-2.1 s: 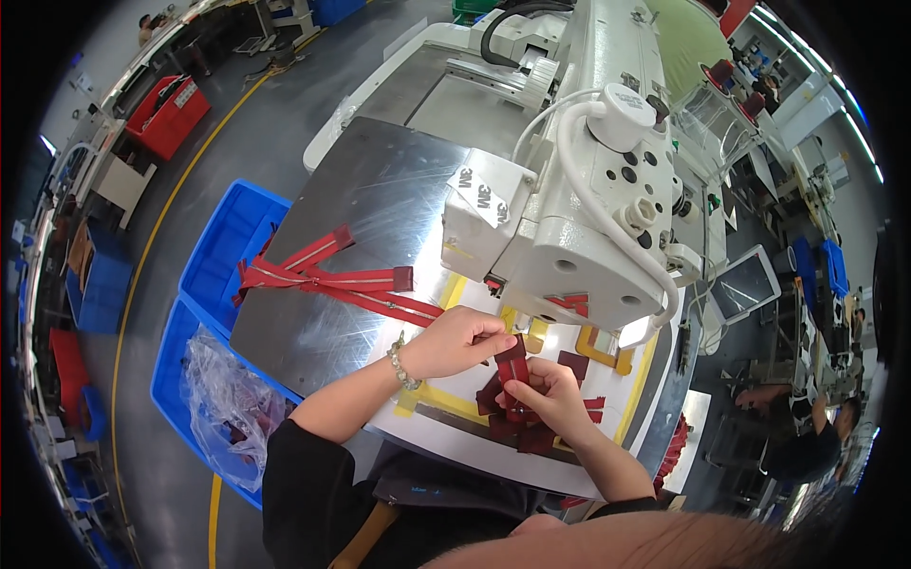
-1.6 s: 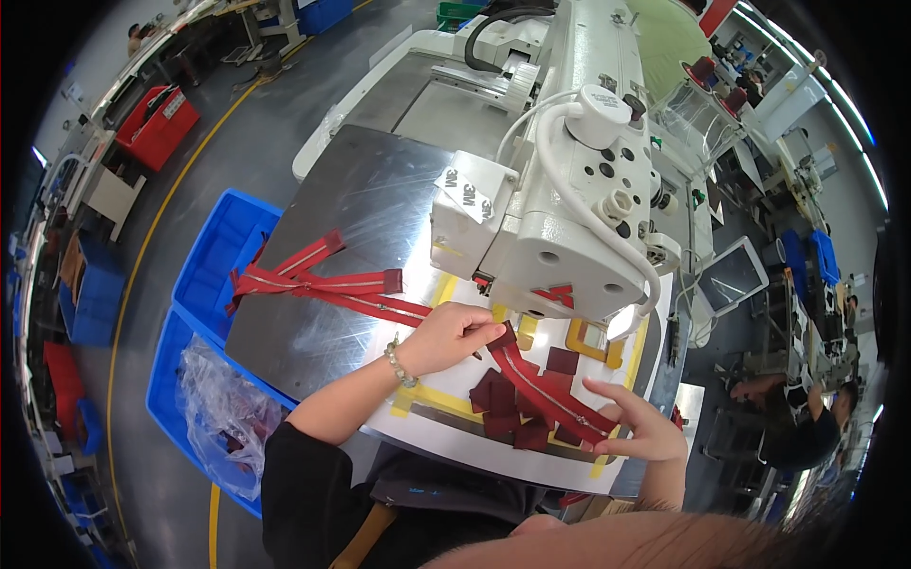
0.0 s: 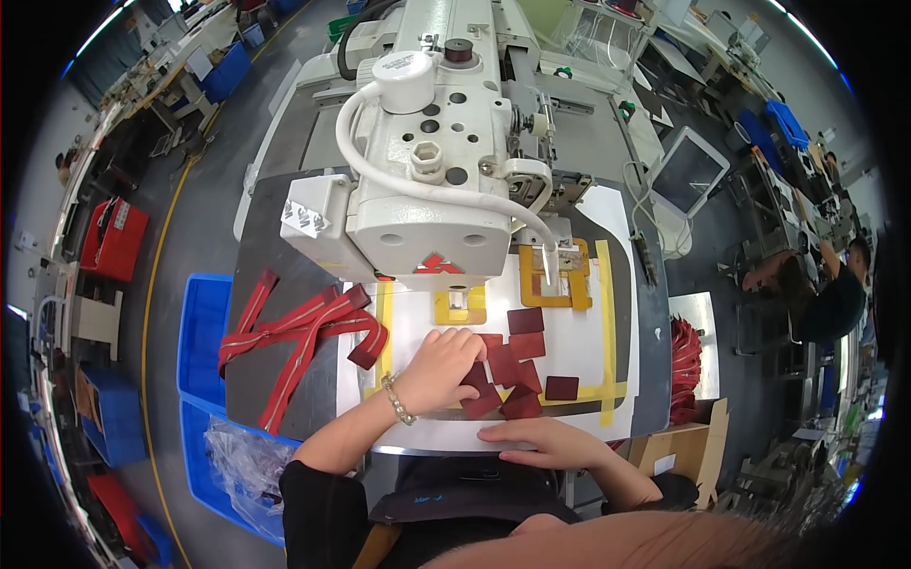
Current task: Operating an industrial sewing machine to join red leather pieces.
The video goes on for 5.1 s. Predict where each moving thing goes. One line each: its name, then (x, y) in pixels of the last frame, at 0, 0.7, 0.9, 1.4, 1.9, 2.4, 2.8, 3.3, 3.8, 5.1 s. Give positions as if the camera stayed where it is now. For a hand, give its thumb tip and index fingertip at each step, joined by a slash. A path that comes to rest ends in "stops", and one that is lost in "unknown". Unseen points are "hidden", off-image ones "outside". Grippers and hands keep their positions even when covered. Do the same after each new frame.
small dark red leather piece: (475, 356) (499, 357) (499, 361) (482, 337) (480, 334) (479, 336) (478, 338) (478, 339) (464, 324) (461, 304)
left hand: (474, 393)/(479, 360) (497, 361)/(494, 339) (488, 368)/(499, 353) (477, 349)/(475, 342) (475, 339)/(465, 339) (477, 342)/(465, 339) (477, 344)/(464, 349) (478, 346)/(463, 351) (457, 342)/(452, 336) (448, 330)/(450, 309)
right hand: (505, 457)/(483, 438) (512, 401)/(511, 388) (498, 368)/(504, 368) (490, 342)/(493, 341) (484, 349)/(483, 340) (487, 348)/(486, 346) unknown

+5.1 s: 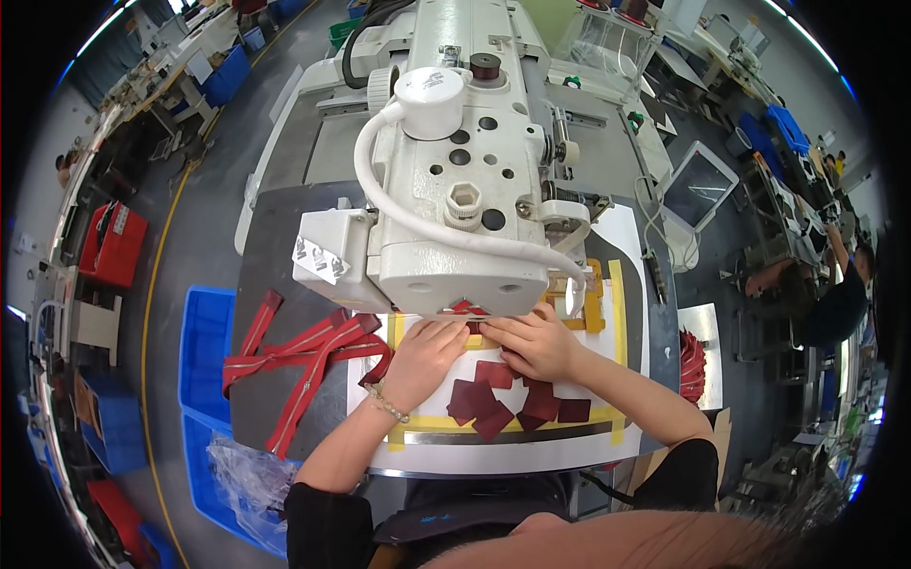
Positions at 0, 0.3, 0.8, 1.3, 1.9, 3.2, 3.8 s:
bundle of red zippers: hidden hidden hidden (698, 381) (674, 380) (747, 402) (753, 406)
left hand: (460, 352)/(463, 332) (460, 352)/(465, 329) (461, 358)/(460, 335) (450, 362)/(458, 353) (498, 374)/(511, 367) (510, 385)/(523, 379) (471, 394)/(482, 382)
right hand: (507, 354)/(488, 330) (504, 350)/(485, 330) (507, 368)/(500, 327) (722, 410)/(728, 403) (651, 398)/(649, 356) (771, 409)/(780, 408) (792, 403)/(774, 400)

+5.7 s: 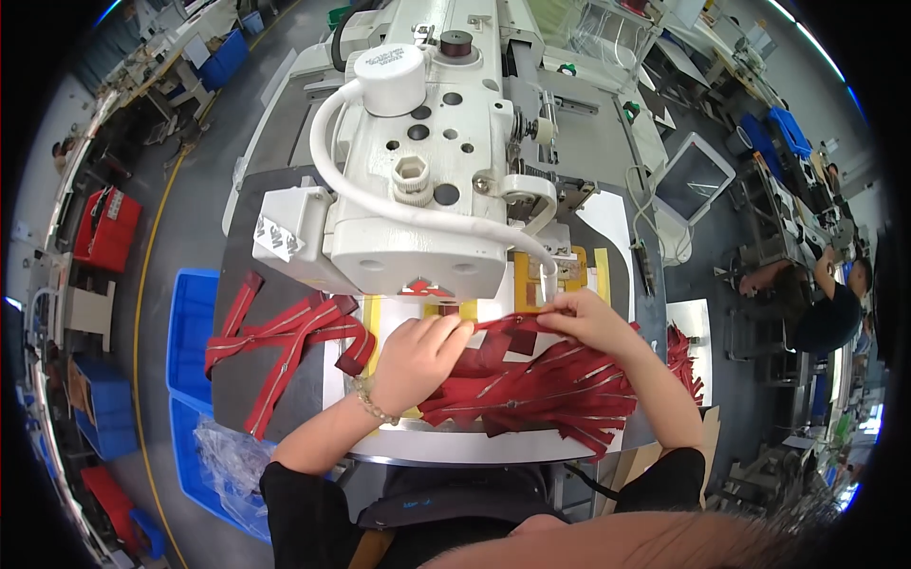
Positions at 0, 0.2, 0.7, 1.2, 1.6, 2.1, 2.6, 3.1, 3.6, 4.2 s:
red zipper: (515, 321) (509, 309) (522, 313) (545, 303) (579, 299) (595, 288) (598, 291) hidden hidden hidden
left hand: (461, 350)/(466, 334) (481, 367)/(484, 337) (490, 384)/(489, 327) (483, 383)/(493, 346) (471, 390)/(475, 347) (473, 393)/(473, 344) (473, 397)/(482, 351) (469, 400)/(477, 363) (469, 400)/(467, 369) (467, 397)/(475, 367)
right hand: (539, 325)/(540, 330) (536, 299)/(546, 314) (528, 302)/(532, 302) (493, 281)/(492, 249) (521, 327)/(499, 315) (527, 330)/(507, 313) (522, 335)/(507, 316) (519, 334)/(502, 317) (521, 338)/(510, 324) (499, 336)/(477, 315)

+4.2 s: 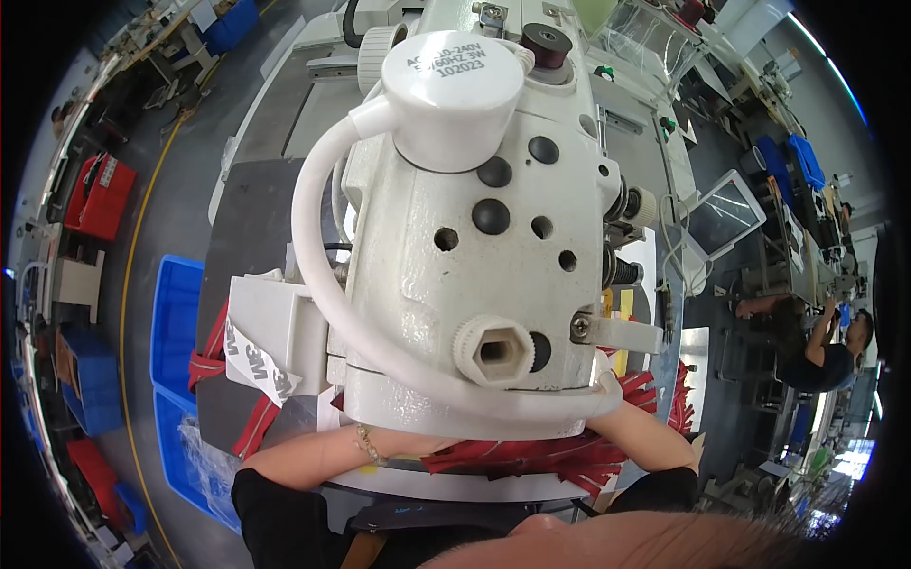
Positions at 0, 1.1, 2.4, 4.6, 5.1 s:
left hand: (470, 436)/(480, 405) (453, 410)/(473, 390) (458, 415)/(475, 397) unknown

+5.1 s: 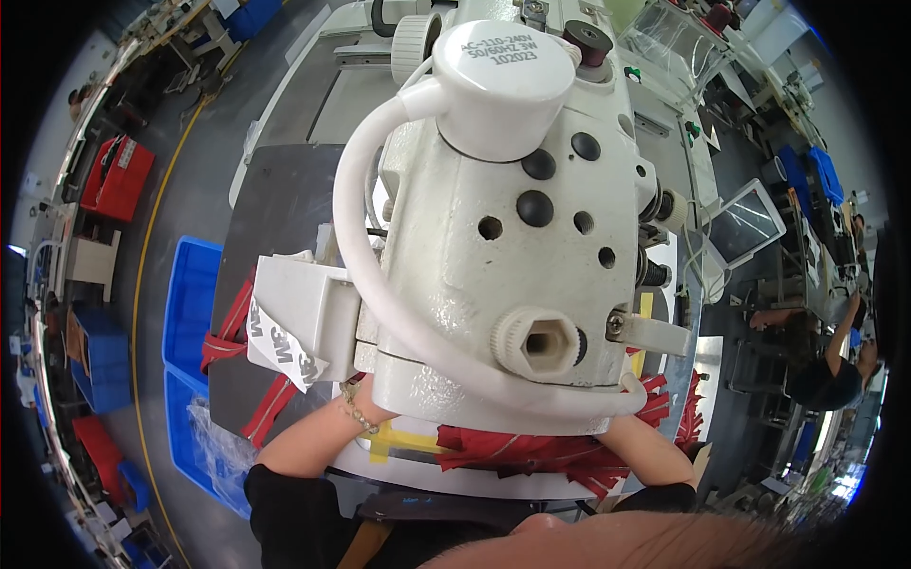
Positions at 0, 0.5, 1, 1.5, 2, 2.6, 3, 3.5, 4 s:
red zipper: hidden hidden hidden hidden hidden (646, 343) (645, 341) (636, 346) (615, 355)
right hand: (527, 391)/(510, 369) (541, 387)/(524, 365) (548, 381)/(538, 355) (545, 387)/(541, 357) (545, 386)/(541, 355) (539, 385)/(519, 363) (528, 385)/(511, 366) (519, 379)/(514, 367) (513, 378)/(509, 365)

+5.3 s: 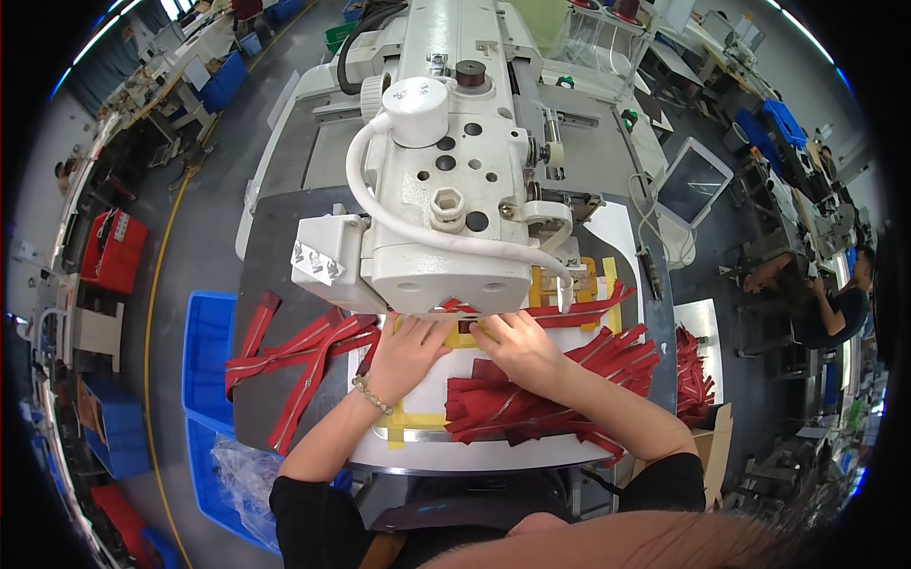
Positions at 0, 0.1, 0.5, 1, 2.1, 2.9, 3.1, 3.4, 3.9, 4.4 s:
left hand: (444, 352)/(450, 321) (444, 351)/(454, 322) (443, 350)/(460, 325) (459, 348)/(460, 320) (448, 352)/(452, 327) (443, 354)/(456, 321) (441, 353)/(455, 320) (435, 353)/(449, 321) (431, 345)/(426, 316) (441, 340)/(446, 291)

